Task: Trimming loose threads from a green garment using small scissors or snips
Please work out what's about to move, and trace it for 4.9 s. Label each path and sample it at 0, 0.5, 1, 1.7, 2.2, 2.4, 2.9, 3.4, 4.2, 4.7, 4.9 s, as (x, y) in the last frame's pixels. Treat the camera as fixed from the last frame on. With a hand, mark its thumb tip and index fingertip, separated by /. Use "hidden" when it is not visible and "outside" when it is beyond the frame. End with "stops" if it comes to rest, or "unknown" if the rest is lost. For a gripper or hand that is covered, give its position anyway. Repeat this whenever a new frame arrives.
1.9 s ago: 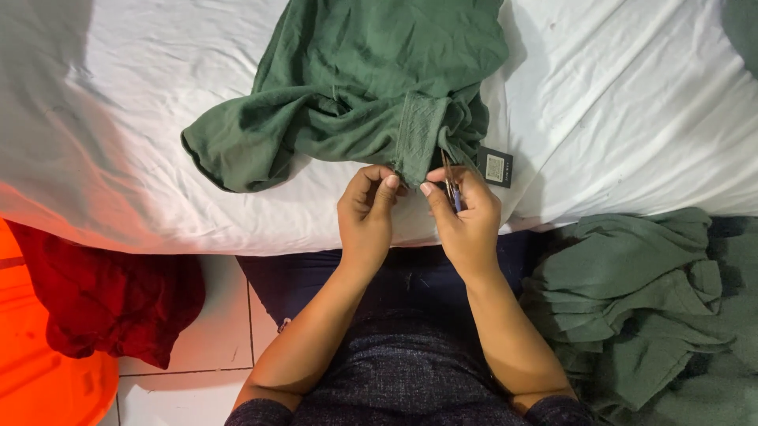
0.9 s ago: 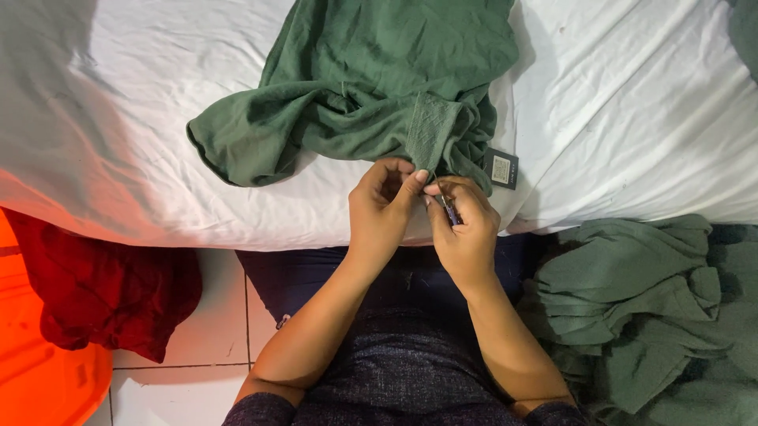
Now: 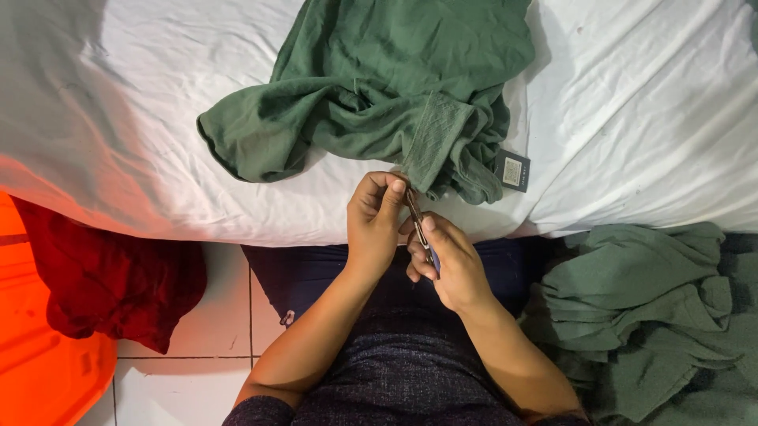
purple-handled thread snips: (420, 228) (417, 216) (418, 212) (450, 197) (472, 191) (475, 189) (420, 220) (412, 209) (409, 212) (462, 229) (448, 224)
left hand: (399, 178)/(405, 190) (393, 177)/(400, 190) (389, 180)/(397, 194) (410, 186)/(403, 173) (412, 173)/(411, 171) (402, 172)/(407, 179) (393, 182)/(398, 189) (393, 183)/(399, 193) (386, 187)/(391, 199) (384, 212)/(389, 221) (396, 183)/(391, 163)
right hand: (427, 220)/(399, 232) (422, 202)/(402, 214) (423, 194)/(402, 212) (426, 186)/(437, 180) (443, 187)/(448, 184) (444, 187)/(450, 184) (423, 227)/(401, 232) (415, 202)/(406, 229) (410, 198)/(399, 222) (471, 223)/(442, 216) (457, 219)/(427, 213)

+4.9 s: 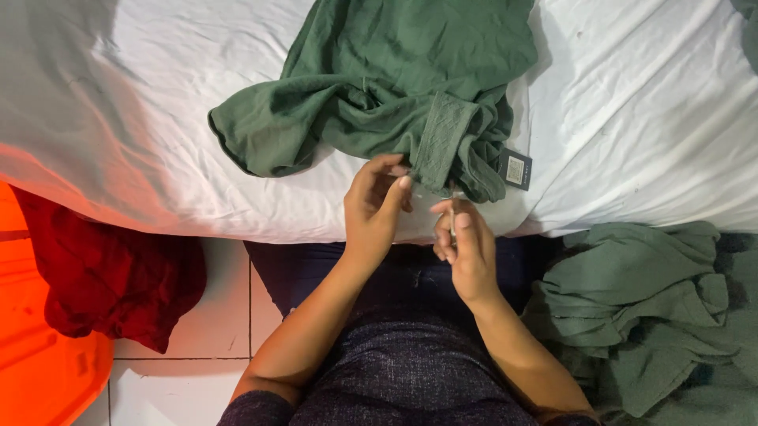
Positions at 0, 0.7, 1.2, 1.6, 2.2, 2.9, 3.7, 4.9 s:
purple-handled thread snips: (454, 219) (414, 215) (408, 204) (406, 204) (411, 218) (420, 222) (424, 231) (403, 211)
left hand: (405, 178)/(400, 159) (393, 182)/(399, 188) (392, 183)/(397, 194) (388, 183)/(394, 196) (386, 183)/(390, 199) (376, 197)/(380, 212) (393, 182)/(396, 187) (384, 185)/(393, 198)
right hand: (463, 214)/(433, 209) (421, 205)/(400, 215) (411, 202)/(399, 221) (409, 203)/(399, 224) (415, 199)/(401, 224) (430, 219)/(406, 224) (429, 229)/(408, 233) (405, 205)/(392, 220)

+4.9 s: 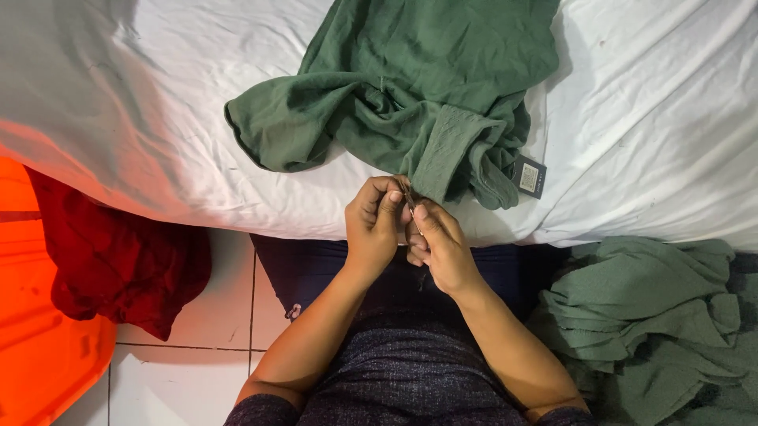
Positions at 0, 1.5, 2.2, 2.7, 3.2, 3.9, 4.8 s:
purple-handled thread snips: (413, 212) (477, 200) (488, 196) (490, 198) (446, 227) (442, 214) (438, 201)
left hand: (396, 185)/(405, 198) (408, 178)/(414, 182) (421, 177)/(423, 179) (428, 175)/(431, 178) (425, 177)/(429, 176) (427, 181)/(431, 189) (427, 179)/(433, 195)
right hand: (417, 205)/(401, 220) (451, 195)/(461, 197) (458, 191)/(463, 194) (464, 190)/(465, 191) (454, 226)/(427, 222) (450, 209)/(429, 213) (445, 202)/(426, 217)

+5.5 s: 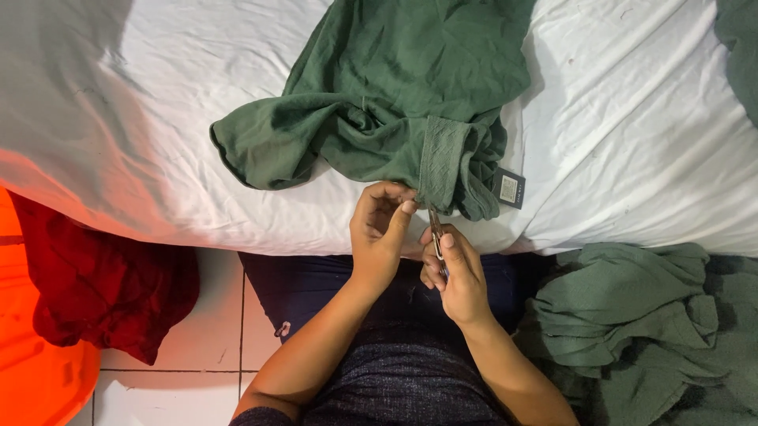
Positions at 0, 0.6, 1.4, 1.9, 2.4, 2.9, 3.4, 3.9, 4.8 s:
purple-handled thread snips: (437, 237) (424, 235) (431, 227) (470, 226) (433, 242) (423, 234) (423, 234) (416, 221) (417, 224)
left hand: (410, 199)/(405, 191) (410, 196)/(415, 200) (399, 200)/(405, 208) (411, 207)/(407, 197) (409, 201)/(412, 205) (400, 201)/(407, 203) (407, 204)/(414, 209) (406, 202)/(413, 213) (399, 202)/(407, 216)
right hand: (447, 235)/(421, 241) (432, 227)/(407, 240) (438, 222)/(414, 231) (445, 212)/(453, 202) (440, 245)/(415, 243) (434, 229)/(407, 237) (431, 227)/(408, 241) (425, 223)/(411, 240) (427, 221)/(408, 236)

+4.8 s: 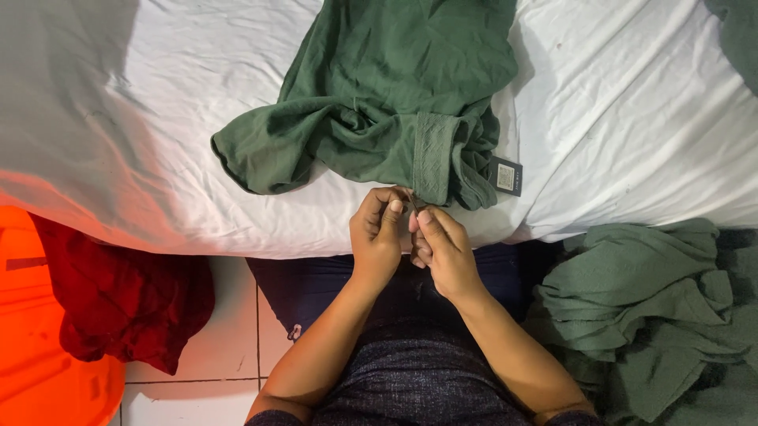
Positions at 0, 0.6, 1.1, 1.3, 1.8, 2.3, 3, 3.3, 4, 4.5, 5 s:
purple-handled thread snips: (416, 217) (429, 235) (417, 223) (415, 218) (421, 225) (424, 224) (415, 217) (464, 219) (461, 183) (456, 177) (460, 176)
left hand: (395, 195)/(404, 207) (401, 198)/(408, 201) (401, 202)/(408, 209) (401, 200)/(409, 208) (391, 197)/(398, 207) (403, 194)/(403, 193) (393, 194)/(398, 200) (405, 197)/(400, 190) (419, 188)/(413, 177) (410, 188)/(406, 182) (390, 177)/(393, 171)
right hand: (425, 213)/(408, 229) (437, 229)/(421, 248) (425, 218)/(411, 235) (422, 216)/(409, 232) (430, 217)/(407, 227) (434, 221)/(409, 235) (422, 217)/(405, 235) (434, 219)/(451, 211) (436, 190)/(444, 197) (433, 178)/(438, 188) (433, 177)/(443, 184)

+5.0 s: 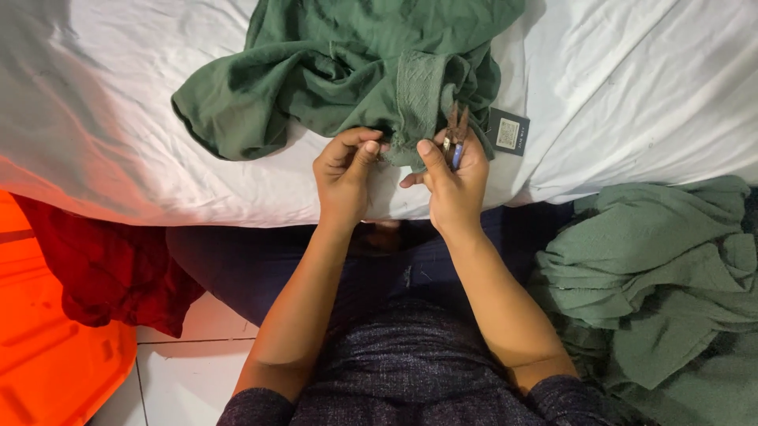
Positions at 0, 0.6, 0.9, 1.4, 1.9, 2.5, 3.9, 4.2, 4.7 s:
purple-handled thread snips: (455, 137) (459, 138) (464, 138) (463, 139) (469, 153) (407, 197) (396, 182) (396, 182) (401, 192)
left hand: (375, 140)/(379, 133) (365, 141)/(374, 138) (397, 156)/(393, 153) (397, 157)/(393, 152) (384, 156)/(386, 158) (385, 156)/(384, 163) (377, 162)/(376, 177) (376, 166)/(377, 180) (375, 168)/(373, 182)
right hand: (424, 138)/(436, 146) (427, 136)/(439, 144) (429, 137)/(440, 144) (432, 141)/(441, 147) (446, 150)/(446, 152) (419, 202)/(389, 209) (404, 180)/(389, 206) (402, 182)/(391, 210) (410, 182)/(392, 206)

